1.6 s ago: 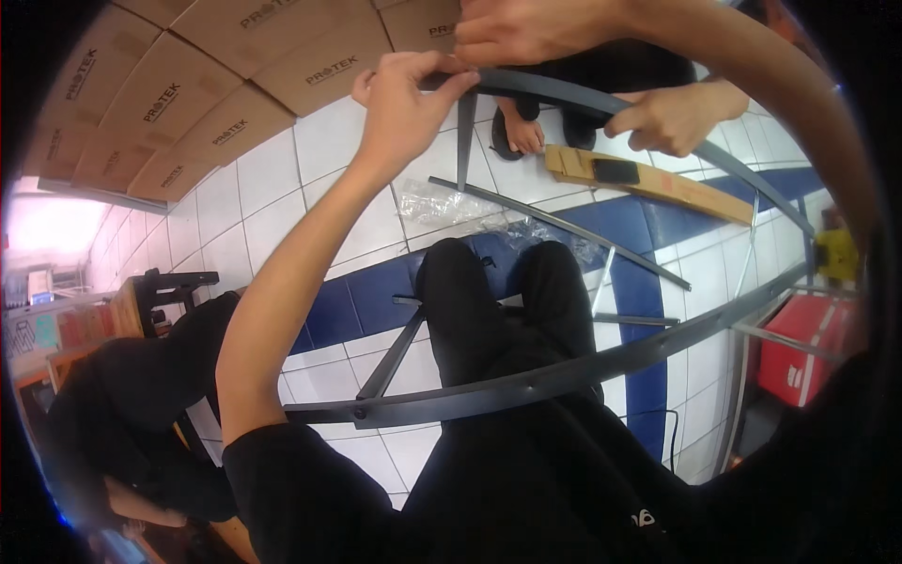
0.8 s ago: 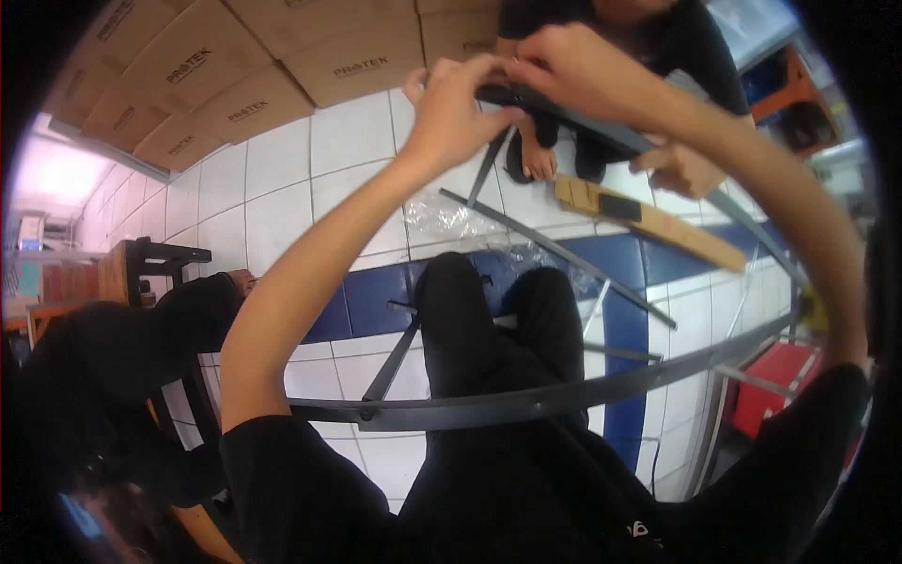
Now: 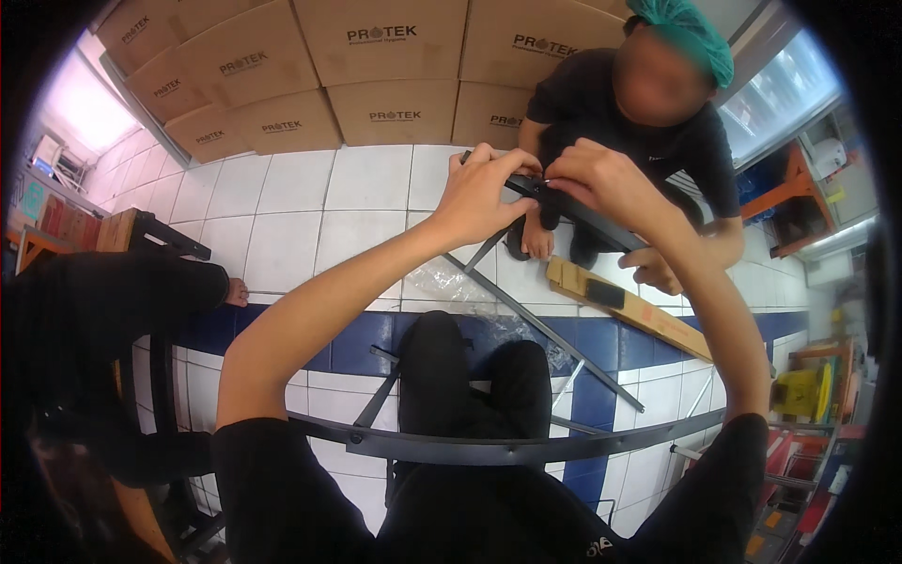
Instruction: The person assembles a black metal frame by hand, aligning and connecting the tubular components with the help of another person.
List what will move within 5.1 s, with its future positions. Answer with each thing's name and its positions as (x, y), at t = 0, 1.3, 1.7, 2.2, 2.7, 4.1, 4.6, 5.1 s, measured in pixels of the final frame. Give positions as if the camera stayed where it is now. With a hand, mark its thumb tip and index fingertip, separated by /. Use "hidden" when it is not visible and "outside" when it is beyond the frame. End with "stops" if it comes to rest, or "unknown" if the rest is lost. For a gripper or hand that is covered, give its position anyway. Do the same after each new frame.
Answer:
black metal folding frame: (510, 451) (515, 450) (511, 451) (509, 428) (647, 514) (552, 352) (550, 246) (277, 255)
left hand: (532, 205)/(536, 171) (532, 204)/(534, 149) (533, 202)/(533, 148) (512, 193)/(519, 147) (476, 446)/(514, 356) (499, 450)/(493, 441) (375, 402)/(363, 394) (309, 316)/(307, 320)
right hand: (560, 186)/(558, 177) (566, 181)/(550, 173) (548, 187)/(550, 177) (522, 186)/(523, 178) (715, 487)/(703, 473) (580, 404)/(575, 414) (661, 457)/(649, 453) (724, 521)/(739, 499)

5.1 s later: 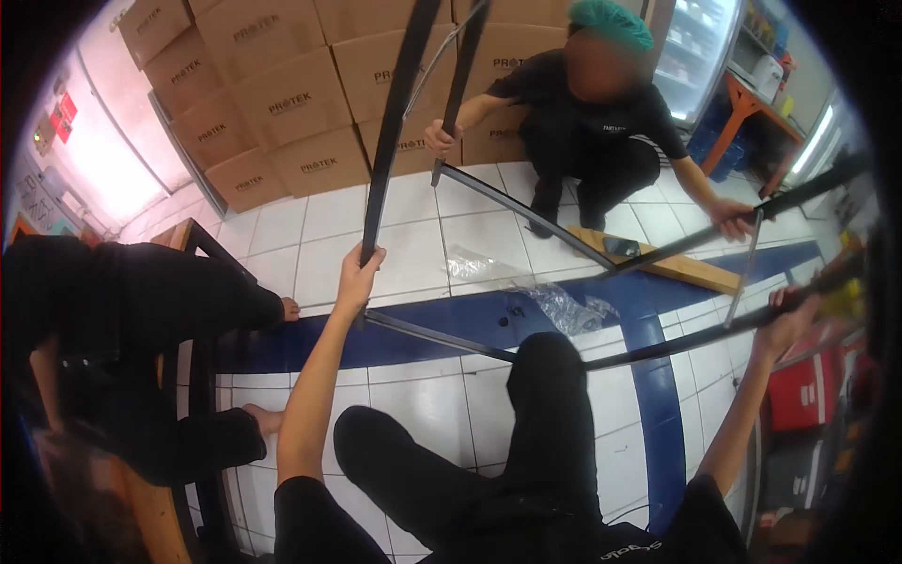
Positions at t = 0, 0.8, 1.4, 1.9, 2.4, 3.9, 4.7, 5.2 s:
black metal folding frame: (390, 127) (318, 136) (355, 210) (365, 237) (342, 213) (375, 237) (344, 234) (346, 204)
left hand: (384, 250)/(381, 259) (380, 297)/(383, 298) (376, 267)/(371, 251) (368, 151)/(366, 147) (355, 126)/(349, 120) (354, 127)/(332, 106) (351, 146)/(331, 128) (383, 298)/(337, 275)
right hand: (813, 295)/(810, 274) (796, 257)/(773, 250) (796, 262)/(786, 243) (794, 249)/(774, 229) (795, 255)/(779, 225) (796, 297)/(792, 260) (775, 241)/(776, 221) unknown

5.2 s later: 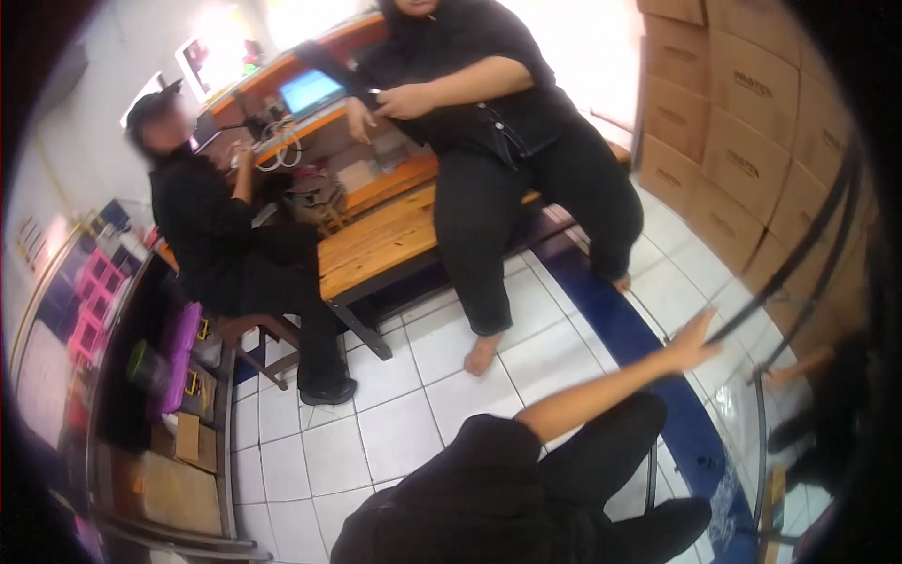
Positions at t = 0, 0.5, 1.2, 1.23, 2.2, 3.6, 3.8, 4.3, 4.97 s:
black metal folding frame: (775, 282) (774, 277) (774, 277) (774, 277) (774, 277) (763, 260) (767, 263) (760, 259) (760, 250)
black crossbars with silver handle: (352, 82) (352, 82) (572, 162) (579, 166) (817, 353) hidden hidden hidden hidden
left hand: (720, 350)/(712, 305) (562, 227)/(520, 174) (626, 176)/(642, 164) (630, 177)/(647, 164) (814, 377)/(844, 370) unknown

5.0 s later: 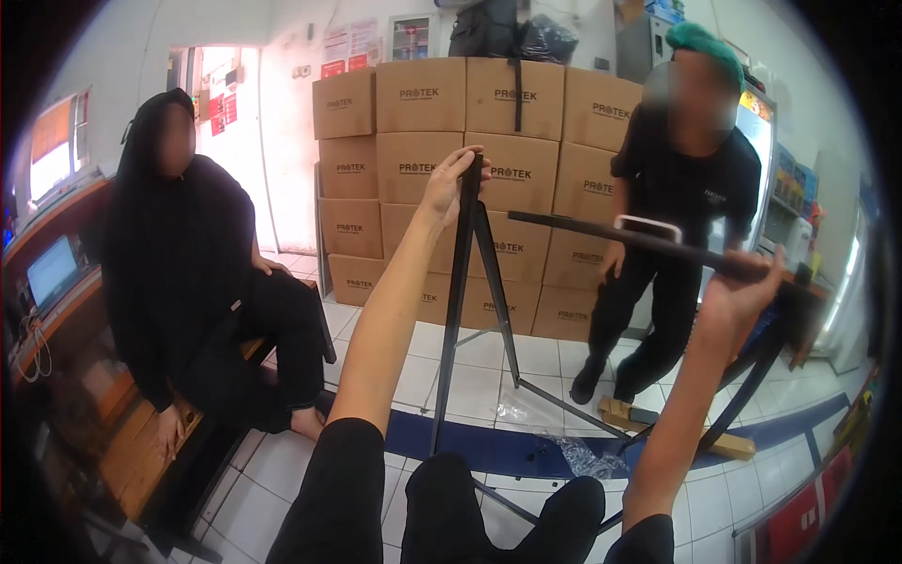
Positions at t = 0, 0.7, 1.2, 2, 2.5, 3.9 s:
black crossbars with silver handle: (645, 243) (653, 207) (652, 213) (659, 219) (660, 214) (668, 231)
left hand: (473, 154)/(481, 148) (469, 153)/(469, 159) (484, 165)/(472, 161) (475, 166)/(474, 164) (479, 170)/(475, 170) (483, 174)/(479, 172)
right hand: (781, 254)/(769, 267) (789, 242)/(773, 259) (787, 253)/(770, 267) (792, 258)/(775, 269) (798, 258)/(779, 272) (805, 266)/(785, 273)

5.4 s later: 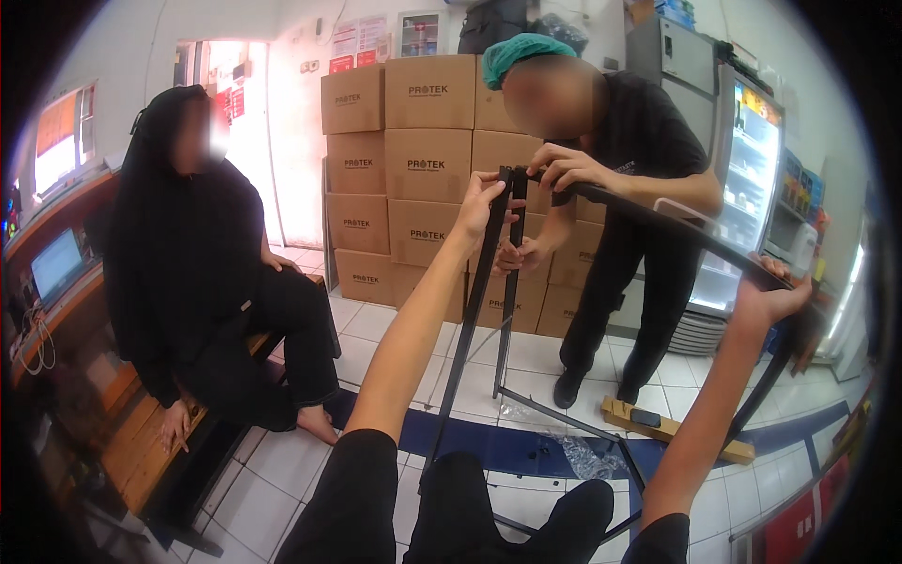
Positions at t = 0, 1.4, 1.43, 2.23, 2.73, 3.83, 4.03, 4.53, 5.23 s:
black metal folding frame: (471, 313) (474, 313) (473, 313) (467, 314) (539, 328) (539, 328) (539, 328) (506, 323) (515, 361)
black crossbars with silver handle: (679, 230) (682, 234) (681, 234) (684, 230) (707, 233) (760, 225) (745, 216) (736, 215) (704, 224)
left hand: (502, 181)/(500, 178) (503, 170)/(500, 177) (502, 170)/(500, 177) (484, 167)/(483, 165) (707, 248)/(734, 213) (759, 237)/(763, 231) (752, 232)/(756, 220) (752, 233)/(755, 225) (735, 244)/(759, 232)
right hand: (805, 271)/(787, 274) (805, 273)/(787, 275) (805, 273)/(786, 275) (802, 267)/(779, 269) (792, 251)/(775, 253) (785, 263)/(785, 255) (808, 293)/(817, 294) (790, 290)/(787, 284) (821, 319)/(814, 307)

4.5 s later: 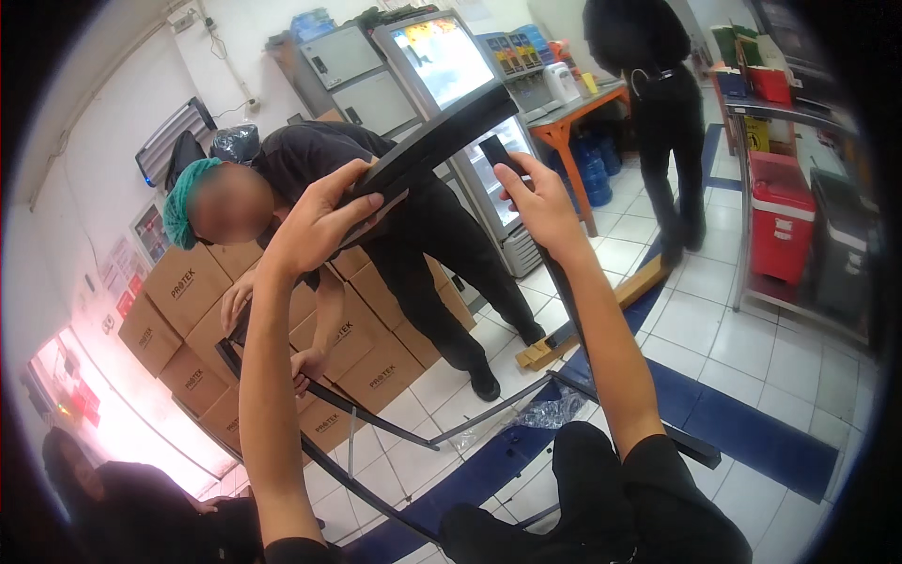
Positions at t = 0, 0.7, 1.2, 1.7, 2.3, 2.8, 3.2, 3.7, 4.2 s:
black metal folding frame: (310, 448) (329, 473) (330, 479) (334, 479) (340, 485) (279, 435) (267, 464) (282, 468) (284, 471)
black crossbars with silver handle: (352, 204) (336, 247) (337, 257) (338, 256) (320, 268) (336, 248) (326, 245) (314, 245) (320, 233)
left hand: (379, 198)/(386, 182) (383, 220)/(388, 186) (385, 236)/(394, 198) (384, 238)/(390, 195) (402, 234)/(385, 202) (439, 207)/(402, 201) (430, 197)/(393, 182) (346, 250)/(323, 264) (299, 264)/(300, 252)
right hand: (499, 169)/(503, 161) (548, 155)/(536, 151) (556, 156)/(541, 147) (559, 162)/(545, 149) (566, 161)/(554, 147) (615, 143)/(604, 125) (470, 161)/(428, 109) (462, 126)/(439, 102) (436, 156)/(424, 126)

